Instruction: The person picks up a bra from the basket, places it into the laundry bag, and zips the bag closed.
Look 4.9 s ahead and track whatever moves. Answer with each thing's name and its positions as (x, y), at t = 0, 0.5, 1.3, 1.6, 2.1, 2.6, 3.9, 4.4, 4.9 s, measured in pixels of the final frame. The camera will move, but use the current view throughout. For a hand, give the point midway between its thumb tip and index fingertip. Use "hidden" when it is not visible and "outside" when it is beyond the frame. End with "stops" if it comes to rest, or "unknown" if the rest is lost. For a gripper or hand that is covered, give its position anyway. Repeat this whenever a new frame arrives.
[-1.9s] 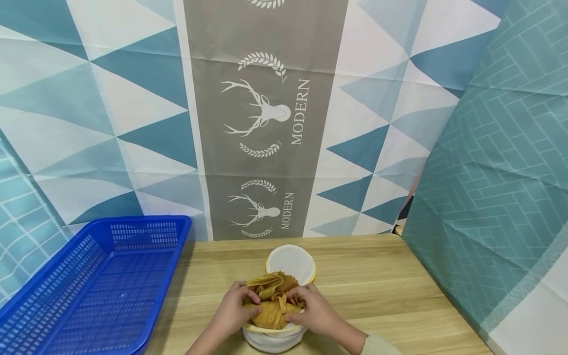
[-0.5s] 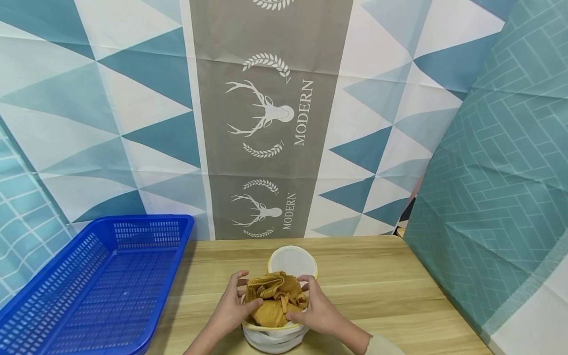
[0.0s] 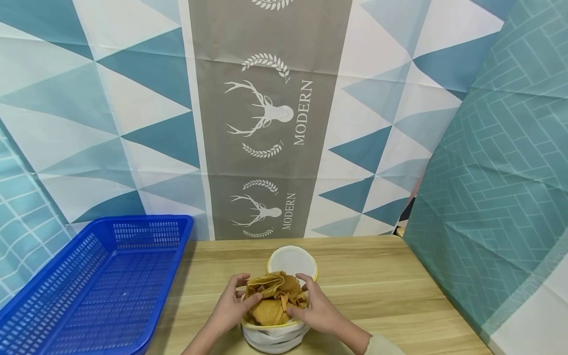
left hand: (250, 287) (250, 287) (248, 286) (251, 289) (253, 297) (256, 293) (264, 301) (267, 302) (268, 307)
right hand: (286, 293) (287, 288) (288, 295) (291, 292) (285, 292) (281, 299) (282, 302) (280, 306) (293, 306)

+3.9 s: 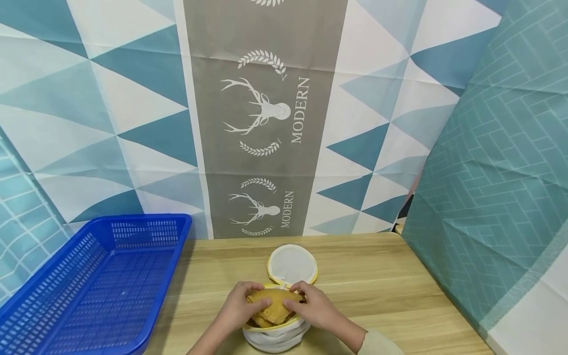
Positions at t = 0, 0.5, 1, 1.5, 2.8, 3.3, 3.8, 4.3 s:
left hand: (263, 299) (265, 300) (266, 305) (265, 307) (265, 306) (259, 302) (254, 301) (243, 296)
right hand: (280, 300) (279, 304) (292, 303) (296, 294) (277, 304) (277, 306) stops

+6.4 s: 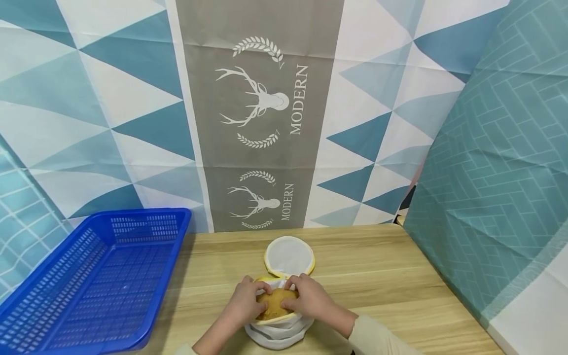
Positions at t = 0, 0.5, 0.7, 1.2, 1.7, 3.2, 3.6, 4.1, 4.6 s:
white mesh laundry bag with yellow trim: (277, 326) (277, 326) (278, 322) (279, 316) (280, 312) (281, 303) stops
left hand: (265, 305) (263, 304) (264, 305) (264, 305) (266, 295) (257, 282) (252, 269) (248, 265) (249, 263)
right hand: (278, 302) (283, 322) (285, 313) (289, 297) (285, 292) (298, 274) (300, 271) (307, 265) (305, 265)

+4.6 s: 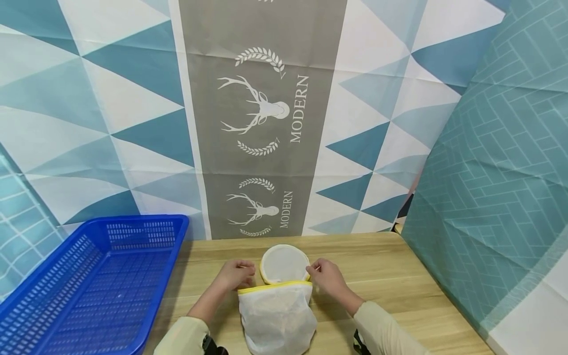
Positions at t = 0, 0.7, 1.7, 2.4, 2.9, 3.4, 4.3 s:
right hand: (304, 272) (302, 271) (304, 269) (302, 262) (302, 257) (301, 260) (302, 271)

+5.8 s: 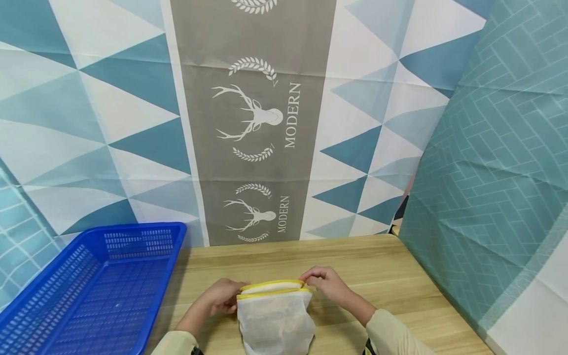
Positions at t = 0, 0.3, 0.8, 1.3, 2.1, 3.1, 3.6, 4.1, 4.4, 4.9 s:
left hand: (243, 292) (242, 294) (243, 288) (243, 284) (242, 280) (264, 281) (268, 282) (267, 282) (266, 279) (261, 276)
right hand: (297, 282) (294, 277) (284, 278) (279, 285) (274, 288) (272, 290) (271, 288) stops

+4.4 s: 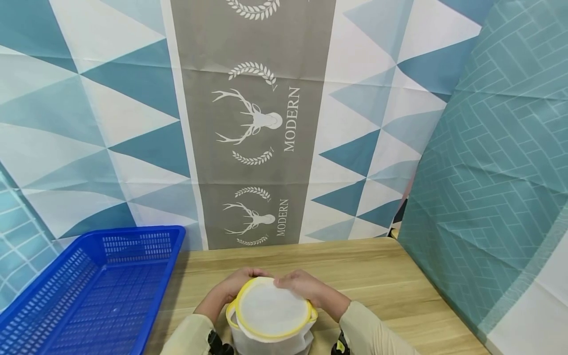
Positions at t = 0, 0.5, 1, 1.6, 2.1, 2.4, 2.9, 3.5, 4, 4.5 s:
left hand: (265, 283) (260, 280) (262, 275) (260, 278) (260, 275) (257, 275) (256, 276) (255, 276) (254, 273) (255, 266)
right hand: (268, 288) (268, 289) (264, 280) (261, 283) (263, 282) (265, 282) (264, 279) (265, 284) (267, 280) (269, 275)

